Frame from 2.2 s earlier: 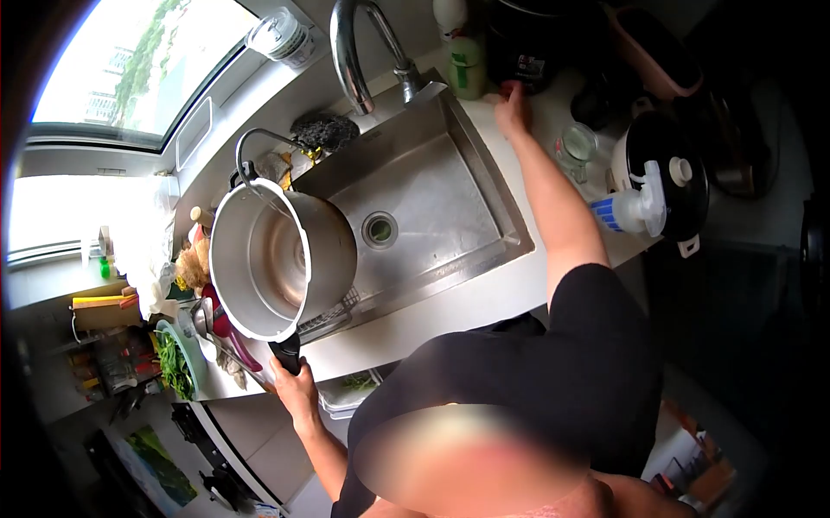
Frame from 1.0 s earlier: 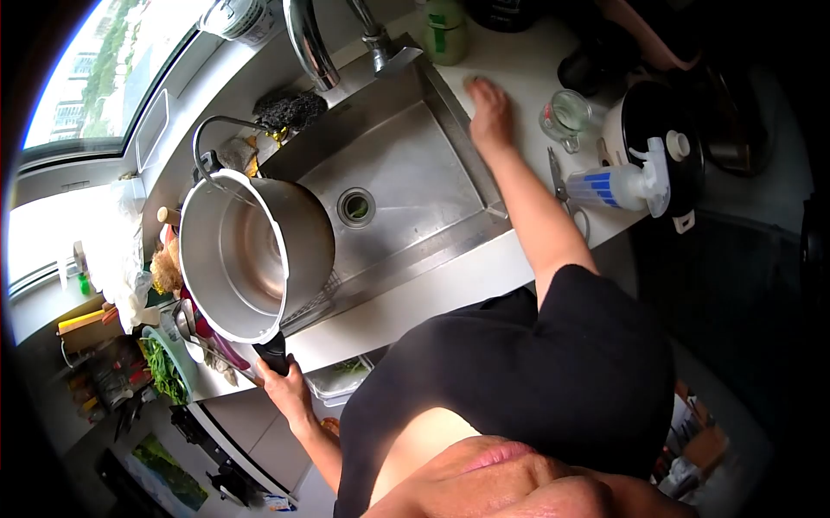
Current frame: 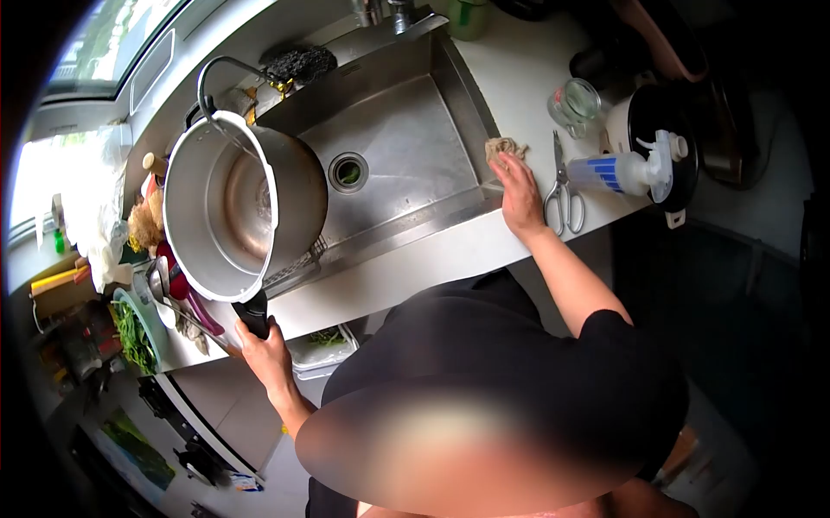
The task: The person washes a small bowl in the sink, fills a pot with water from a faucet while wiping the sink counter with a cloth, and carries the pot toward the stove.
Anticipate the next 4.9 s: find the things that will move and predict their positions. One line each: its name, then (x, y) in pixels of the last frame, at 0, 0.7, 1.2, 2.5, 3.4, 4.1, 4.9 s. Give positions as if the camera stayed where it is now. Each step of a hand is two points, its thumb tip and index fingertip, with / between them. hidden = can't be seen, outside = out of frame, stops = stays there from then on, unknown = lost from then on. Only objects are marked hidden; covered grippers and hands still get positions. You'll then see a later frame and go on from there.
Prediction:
metal pressure cooker pot with black handles: (240, 207) (242, 221) (231, 231) (223, 244) (215, 249) (214, 242) (212, 241)
small beige dishcloth: (503, 152) (494, 165) (324, 281) (508, 85) stops
right hand: (510, 178)/(495, 160) (511, 196)/(489, 188) (337, 302)/(323, 295) (466, 119)/(461, 99) (428, 193)/(432, 190) stops

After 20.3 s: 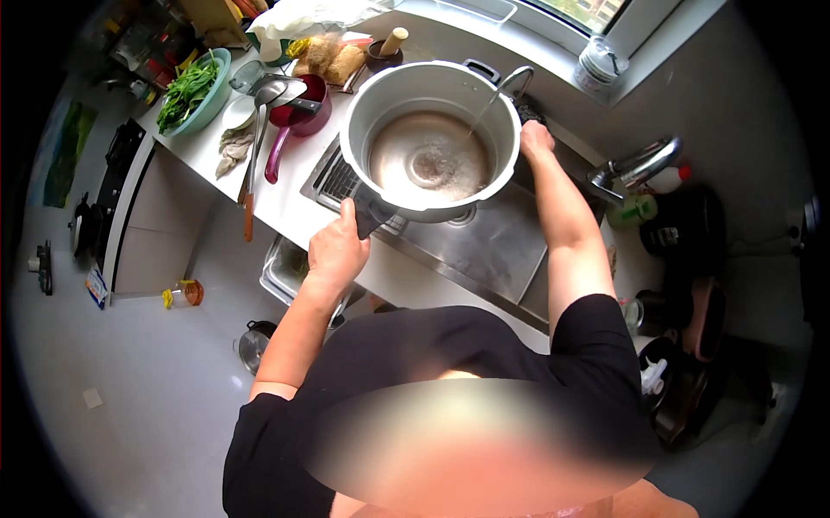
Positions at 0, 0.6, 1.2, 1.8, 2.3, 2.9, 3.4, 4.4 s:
metal pressure cooker pot with black handles: (431, 140) (429, 137) (429, 138) (430, 139) (431, 138) (430, 138) (432, 139) (409, 140)
left hand: (363, 238)/(346, 209) (361, 238)/(347, 204) (362, 238)/(348, 203) (361, 238)/(349, 203) (361, 238)/(349, 203) (361, 238)/(349, 201) (363, 239)/(349, 201) (325, 225)/(314, 193)
right hand: (515, 122)/(526, 131) (513, 123)/(519, 126) (510, 122)/(519, 127) (504, 122)/(511, 128) (507, 123)/(521, 130) (502, 121)/(517, 120) (514, 102)/(501, 103) (483, 103)/(472, 90)

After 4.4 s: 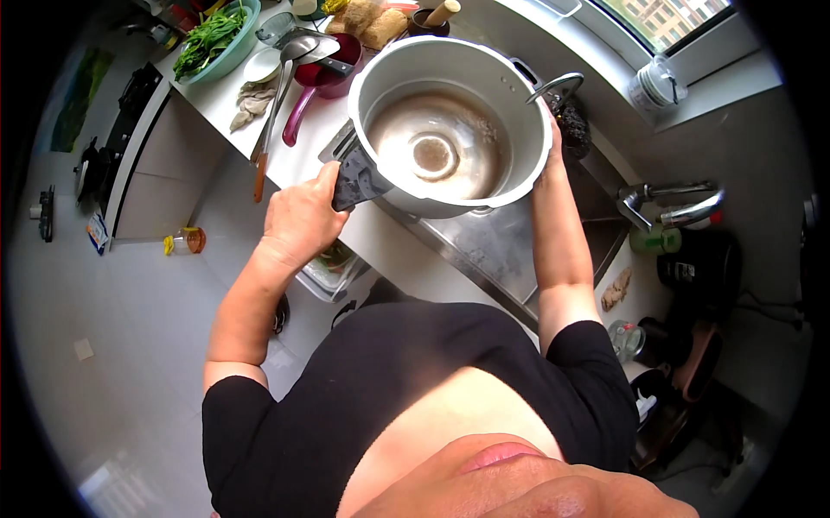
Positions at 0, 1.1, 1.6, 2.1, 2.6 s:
metal pressure cooker pot with black handles: (449, 126) (345, 236) (188, 341) (132, 320) (101, 235)
left hand: (342, 208)/(334, 171) (250, 343)/(237, 319) (177, 397)/(166, 387) (137, 376)/(130, 371) (103, 299)/(97, 295)
right hand: (533, 99)/(523, 82) (463, 152)/(443, 132) (237, 255)/(223, 224) (139, 255)/(138, 242) (108, 182)/(105, 178)

